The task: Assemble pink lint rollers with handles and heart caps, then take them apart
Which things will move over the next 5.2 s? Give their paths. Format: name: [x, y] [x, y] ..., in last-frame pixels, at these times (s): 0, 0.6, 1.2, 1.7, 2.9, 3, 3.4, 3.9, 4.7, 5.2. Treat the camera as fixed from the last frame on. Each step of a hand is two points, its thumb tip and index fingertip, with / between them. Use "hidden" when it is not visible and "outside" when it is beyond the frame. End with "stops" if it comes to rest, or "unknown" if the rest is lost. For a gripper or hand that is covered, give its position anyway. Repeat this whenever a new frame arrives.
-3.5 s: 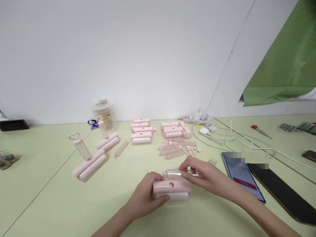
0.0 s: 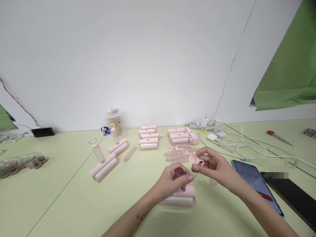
pink heart cap: [196, 161] [184, 166] [183, 164] [181, 166] [181, 165] [182, 166] [183, 165] [182, 166] [181, 164] [183, 164]
left hand: [196, 177]/[187, 179] [171, 161]/[186, 177] [170, 158]/[184, 176] [170, 161]/[186, 176] [172, 161]/[186, 177] [172, 161]/[186, 177] [182, 164]/[186, 178] [186, 168]/[181, 178] [173, 164]/[183, 180] [175, 163]/[185, 179]
right hand: [192, 165]/[196, 161] [186, 172]/[185, 171] [180, 172]/[175, 163] [179, 170]/[181, 172] [178, 169]/[180, 173] [179, 168]/[180, 172] [181, 167]/[179, 171] [180, 170]/[176, 170] [169, 166]/[172, 169] [170, 169]/[165, 181]

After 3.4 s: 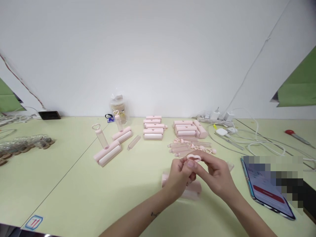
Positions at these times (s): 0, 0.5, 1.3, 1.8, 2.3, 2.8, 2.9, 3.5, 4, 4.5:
pink lint roller head: [182, 187] [183, 187] [185, 189] [184, 188] [184, 189] [184, 189] [184, 190] [186, 193] [187, 192] [186, 190]
left hand: [193, 158]/[193, 172] [196, 162]/[189, 172] [182, 158]/[190, 174] [184, 157]/[192, 172] [192, 157]/[190, 173] [190, 162]/[191, 170] [190, 162]/[192, 169] [193, 165]/[189, 175] [177, 155]/[196, 169] [196, 159]/[189, 168]
right hand: [190, 161]/[188, 165] [189, 164]/[185, 163] [177, 159]/[180, 162] [178, 162]/[171, 174] [180, 165]/[178, 178] [178, 164]/[177, 180] [178, 165]/[176, 182] [175, 167]/[172, 166] [187, 158]/[178, 160] [184, 164]/[177, 166]

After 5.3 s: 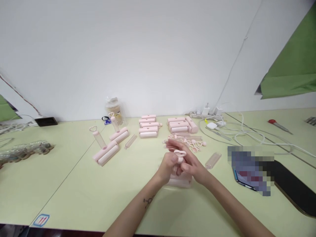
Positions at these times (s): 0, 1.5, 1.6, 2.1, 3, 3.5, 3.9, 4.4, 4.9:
pink lint roller head: [177, 179] [122, 160] [121, 159] [120, 154] stops
translucent pink handle tube: [178, 168] [118, 147] [118, 147] [116, 141] stops
pink heart cap: [180, 155] [114, 137] [113, 137] [113, 132] stops
pink lint roller head: [149, 132] [149, 132] [149, 132] [149, 135] [175, 173] [175, 171] [174, 172] [175, 175] [176, 182]
translucent pink handle tube: [131, 141] [128, 143] [129, 135] [154, 131] [184, 160] [179, 161] [171, 160] [171, 163] [172, 162]
left hand: [178, 153]/[182, 167] [118, 161]/[118, 155] [119, 161]/[117, 154] [119, 157]/[112, 150] [173, 177]/[173, 166] [173, 177]/[173, 167] [172, 176]/[173, 167] [175, 180]/[171, 175] [177, 195]/[177, 181]
right hand: [180, 159]/[169, 144] [126, 144]/[125, 140] [129, 139]/[127, 134] [152, 136]/[152, 132] [190, 164]/[182, 159] [190, 162]/[189, 168] [185, 161]/[186, 164] [186, 165]/[182, 167] [174, 169]/[179, 171]

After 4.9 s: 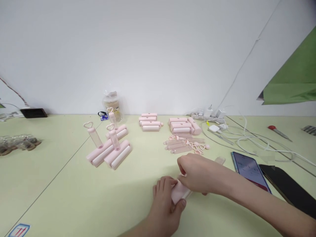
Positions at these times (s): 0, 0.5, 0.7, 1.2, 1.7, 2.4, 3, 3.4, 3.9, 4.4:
pink lint roller head: [181, 190] [174, 181] [176, 181] [179, 182] [178, 180] [177, 182] [177, 182] [178, 181] stops
translucent pink handle tube: [181, 170] [180, 169] [176, 168] [179, 165] [178, 164] hidden hidden hidden hidden hidden
pink heart cap: hidden hidden hidden [198, 148] [187, 139] [181, 153] stops
left hand: [180, 204]/[180, 188] [168, 189]/[169, 170] [180, 194]/[166, 146] [196, 162]/[184, 166] [193, 160]/[182, 166] [182, 170]/[180, 167] [180, 172]/[179, 170] unknown
right hand: [179, 176]/[185, 178] [183, 175]/[170, 163] [191, 174]/[184, 140] [199, 149]/[198, 152] [193, 137]/[183, 135] [179, 159]/[170, 154] [176, 155]/[165, 162] [175, 155]/[169, 166] [176, 153]/[167, 163] [178, 155]/[168, 163]

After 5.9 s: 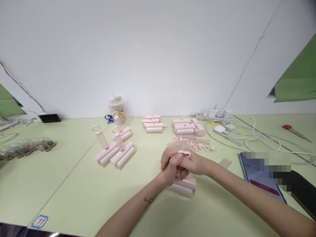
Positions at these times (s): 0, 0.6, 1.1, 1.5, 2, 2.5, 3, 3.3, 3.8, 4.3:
pink lint roller head: [180, 185] [179, 186] [179, 187] [180, 187] [169, 179] [136, 156] [134, 155] stops
translucent pink handle tube: hidden hidden [178, 172] [179, 172] [169, 166] [130, 143] [131, 142] stops
pink heart cap: [185, 155] [184, 155] [181, 158] [181, 158] [170, 154] [126, 133] [128, 132] stops
pink lint roller head: [155, 128] [155, 128] [155, 128] [155, 128] [155, 128] [155, 128] [152, 127] [154, 131] [183, 177] [184, 179]
left hand: [180, 152]/[180, 170] [184, 155]/[179, 168] [171, 153]/[180, 172] [171, 152]/[184, 171] [162, 181]/[163, 174] [131, 159]/[131, 156] [129, 156]/[124, 148] [147, 166]/[143, 154] [175, 185]/[174, 167] [175, 187]/[175, 173]
right hand: [170, 159]/[164, 173] [171, 160]/[167, 173] [180, 159]/[176, 158] [183, 162]/[172, 154] [210, 163]/[205, 165] [180, 153]/[174, 151] [154, 129]/[154, 124] [156, 134]/[157, 128] [194, 187]/[184, 168] [194, 157]/[190, 155]

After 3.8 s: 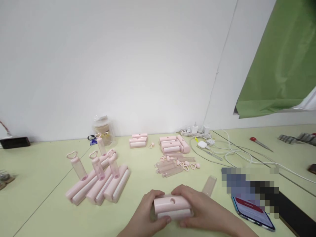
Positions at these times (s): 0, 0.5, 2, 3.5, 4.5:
translucent pink handle tube: [173, 172] [175, 176] [174, 198] [176, 194] [170, 189]
left hand: [165, 220]/[163, 195] [166, 222]/[165, 203] [168, 224]/[165, 204] [175, 217]/[171, 204] [179, 194]/[175, 195]
right hand: [186, 218]/[174, 194] [183, 178]/[180, 177] [184, 202]/[178, 210] [176, 170]/[169, 172] [168, 175]/[165, 177]

